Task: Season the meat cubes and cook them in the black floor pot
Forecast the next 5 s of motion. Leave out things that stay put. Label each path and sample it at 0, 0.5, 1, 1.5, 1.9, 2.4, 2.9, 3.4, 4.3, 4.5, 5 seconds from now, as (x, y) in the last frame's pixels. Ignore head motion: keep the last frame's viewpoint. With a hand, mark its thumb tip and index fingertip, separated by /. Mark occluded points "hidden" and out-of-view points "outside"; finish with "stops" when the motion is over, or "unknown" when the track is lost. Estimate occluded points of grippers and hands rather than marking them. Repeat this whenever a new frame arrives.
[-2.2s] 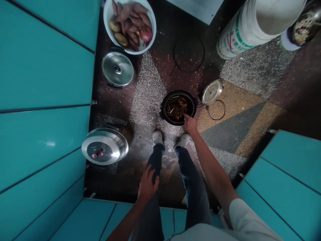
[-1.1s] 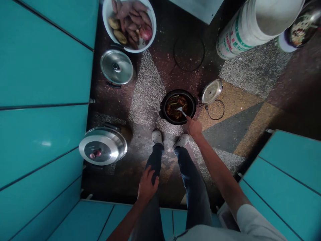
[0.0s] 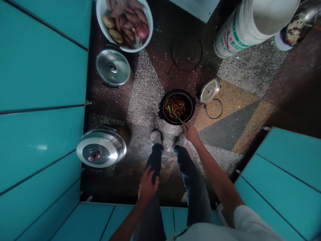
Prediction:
slotted metal spatula: (180, 120) (183, 115) (182, 117) (182, 110) (185, 121) (183, 116) (185, 121) (185, 117) (188, 113) (190, 118) (180, 119)
right hand: (185, 126)/(182, 122) (187, 125)/(186, 120) (189, 124)/(187, 120) (187, 117)/(185, 113) (190, 128)/(188, 125) (188, 125)/(187, 120) (190, 127)/(189, 122) (187, 124)/(187, 120) (192, 121)/(191, 117) (195, 124)/(192, 120) (190, 124)/(186, 122)

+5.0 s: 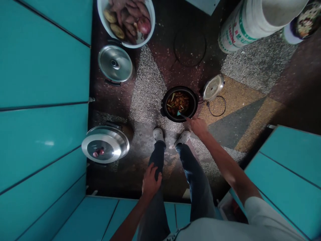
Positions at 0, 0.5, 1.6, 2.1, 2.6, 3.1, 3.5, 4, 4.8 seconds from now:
slotted metal spatula: (183, 116) (183, 115) (186, 120) (182, 120) (185, 121) (181, 116) (187, 110) (192, 115) (185, 113)
right hand: (193, 122)/(189, 120) (193, 121)/(188, 118) (192, 126)/(191, 122) (190, 126)/(188, 124) (191, 126)/(190, 123) (188, 123)/(185, 120) (192, 117)/(190, 113) (194, 124)/(194, 119) (186, 122)/(187, 117)

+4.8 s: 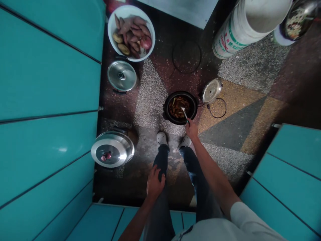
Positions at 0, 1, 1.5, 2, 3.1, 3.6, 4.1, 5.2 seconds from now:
slotted metal spatula: (186, 115) (230, 156) outside outside outside outside outside (182, 110)
right hand: (188, 124)/(188, 119) (226, 177)/(218, 172) outside outside outside unknown

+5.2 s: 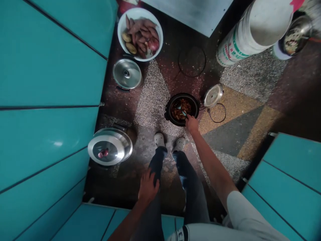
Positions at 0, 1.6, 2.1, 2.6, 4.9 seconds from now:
slotted metal spatula: (184, 112) hidden (232, 218) (209, 170) outside

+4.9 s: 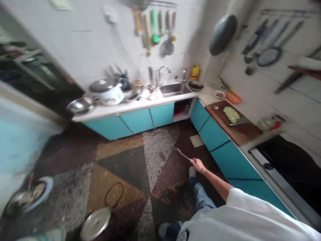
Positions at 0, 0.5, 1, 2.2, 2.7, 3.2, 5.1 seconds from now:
slotted metal spatula: (183, 155) (224, 112) (221, 108) (221, 107) (221, 107) (221, 107) hidden
metal bowl of brown liquid: (195, 85) (195, 85) (195, 85) (194, 84) (188, 86) (196, 85) hidden
right hand: (190, 160)/(192, 165) (225, 119)/(225, 121) (220, 116)/(222, 118) (206, 105)/(204, 109) (202, 105)/(201, 108) (203, 106)/(202, 109) (166, 164)/(168, 163)

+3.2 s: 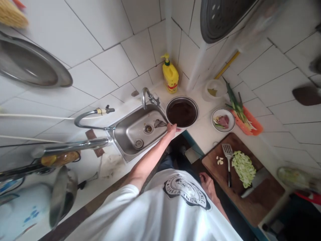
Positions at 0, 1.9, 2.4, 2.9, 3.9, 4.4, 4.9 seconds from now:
left hand: (176, 124)/(174, 123) outside unknown
right hand: (200, 175)/(199, 176) outside outside outside outside outside outside

